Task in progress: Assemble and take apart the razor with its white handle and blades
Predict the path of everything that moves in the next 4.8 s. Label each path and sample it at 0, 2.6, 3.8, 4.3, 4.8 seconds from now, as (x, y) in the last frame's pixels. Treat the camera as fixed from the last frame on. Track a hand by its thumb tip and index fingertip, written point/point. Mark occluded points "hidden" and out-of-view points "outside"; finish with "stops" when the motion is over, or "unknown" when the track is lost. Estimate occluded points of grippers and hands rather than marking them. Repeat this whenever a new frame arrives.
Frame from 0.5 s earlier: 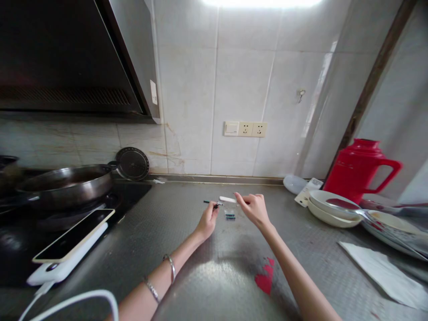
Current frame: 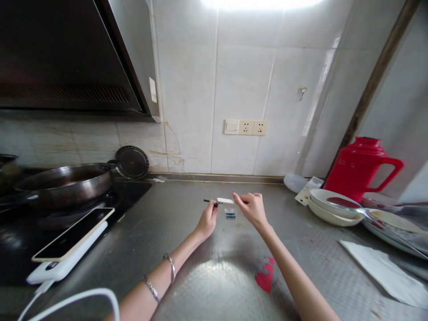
black and silver razor handle: (216, 205) (206, 196) hidden hidden hidden
long white brush handle: (227, 201) (240, 195) (224, 233) stops
left hand: (219, 206)/(219, 209) (211, 199)/(209, 206) unknown
right hand: (235, 194)/(244, 210) (247, 195)/(251, 209) (225, 221)/(226, 223) (223, 219)/(227, 223) (234, 209)/(232, 210)

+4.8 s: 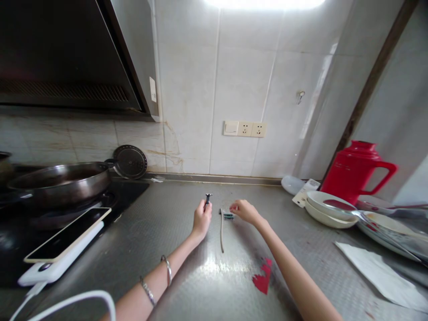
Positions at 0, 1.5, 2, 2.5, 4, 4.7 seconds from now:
black and silver razor handle: hidden (208, 201) (209, 202) (209, 202) (217, 207) (218, 207)
razor blade cartridge: (228, 215) (228, 215) (227, 207) (222, 205) (217, 198) (217, 198)
right hand: (232, 210)/(231, 212) (231, 213)/(230, 216) (230, 207)/(228, 212) (225, 203)/(226, 204) (224, 199)/(222, 196) (223, 199)/(221, 197)

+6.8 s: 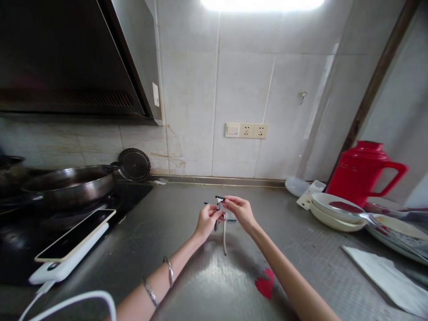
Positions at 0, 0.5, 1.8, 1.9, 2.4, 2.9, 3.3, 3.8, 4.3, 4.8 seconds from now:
black and silver razor handle: (218, 212) (214, 210) (218, 225) stops
razor blade cartridge: (207, 203) hidden (207, 205) (207, 205) (207, 204) (208, 204) (209, 204) (210, 200) (220, 213) (220, 215)
razor blade cartridge: (219, 198) (214, 191) hidden hidden hidden hidden hidden hidden hidden hidden
left hand: (224, 210)/(219, 210) (215, 201)/(218, 201) (201, 199)/(204, 201) (201, 199)/(204, 201) (200, 204)/(203, 202) (205, 203)/(206, 203) (206, 203)/(208, 205) (207, 201)/(209, 203) (217, 215)/(218, 215) (216, 217)/(217, 218)
right hand: (227, 201)/(224, 198) (218, 208)/(217, 207) (219, 223)/(222, 222) (219, 223)/(223, 222) (230, 209)/(233, 217) (240, 211)/(242, 219) (241, 210)/(242, 218) (238, 210)/(237, 212) (226, 215)/(225, 214) (224, 217)/(223, 216)

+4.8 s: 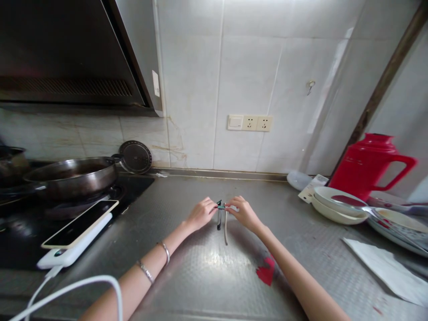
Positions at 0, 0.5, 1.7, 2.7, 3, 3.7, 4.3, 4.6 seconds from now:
black and silver razor handle: (219, 218) (219, 218) (219, 218) (219, 210) (225, 203) (263, 206) (296, 221) (297, 223)
razor blade cartridge: (222, 207) (227, 204) (232, 208) (232, 210) hidden hidden hidden hidden
left hand: (217, 209)/(219, 210) (218, 211)/(219, 202) (216, 214)/(215, 218) (220, 213)/(217, 217) (225, 209)/(222, 213) (238, 216)/(234, 221) (231, 220)/(225, 221) (227, 221)/(224, 222)
right hand: (226, 209)/(225, 208) (232, 206)/(231, 207) (238, 207)/(237, 209) (235, 203)/(232, 204) (228, 199)/(227, 201) (261, 199)/(260, 196) (291, 214)/(290, 215) (293, 216)/(291, 215)

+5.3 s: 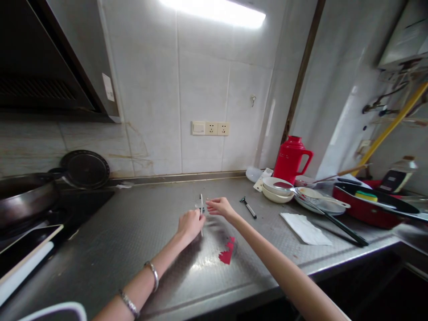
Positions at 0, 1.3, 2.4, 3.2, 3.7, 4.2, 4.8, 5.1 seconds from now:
long white brush handle: (201, 212) (261, 207) (259, 213) stops
clear plastic blade case: (201, 210) (200, 208) (200, 207) (214, 214) (246, 201) (263, 206) stops
left hand: (202, 215)/(200, 219) (197, 213)/(195, 204) (199, 213)/(200, 202) (213, 223)/(214, 206) (201, 217)/(202, 205) (193, 213)/(195, 209) (184, 212)/(187, 209) (164, 213)/(169, 209)
right hand: (206, 202)/(207, 204) (256, 201)/(256, 203) (254, 202)/(256, 207) (219, 223)/(212, 210) (252, 206)/(246, 198) (269, 209)/(261, 202) (264, 203)/(254, 197) (242, 199)/(234, 194)

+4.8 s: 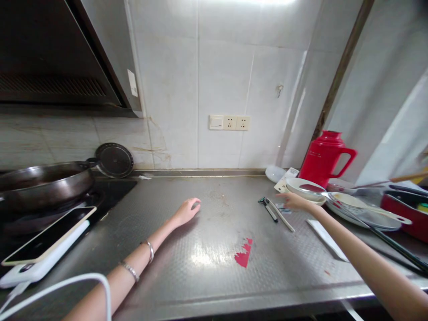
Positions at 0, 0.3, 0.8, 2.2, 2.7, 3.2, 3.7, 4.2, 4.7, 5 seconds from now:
black and silver razor handle: (270, 211) (270, 211) (270, 211) (270, 211) (269, 210) (268, 209) (251, 197) (218, 197) (204, 210) (199, 215)
left hand: (199, 206)/(202, 204) (180, 205)/(184, 202) (163, 210)/(165, 206) (163, 210)/(165, 204) (163, 210)/(165, 205) (164, 210)/(165, 203) (190, 202)/(192, 203) (218, 194)/(217, 203) (206, 203)/(203, 210) (199, 210)/(198, 214)
right hand: (286, 206)/(275, 198) (261, 199)/(252, 193) (235, 208)/(232, 202) (266, 203)/(263, 201) (273, 210)/(271, 207) (272, 212)/(271, 208) (253, 202)/(254, 202) (219, 203)/(220, 206) (216, 205)/(220, 212) (226, 207)/(229, 213)

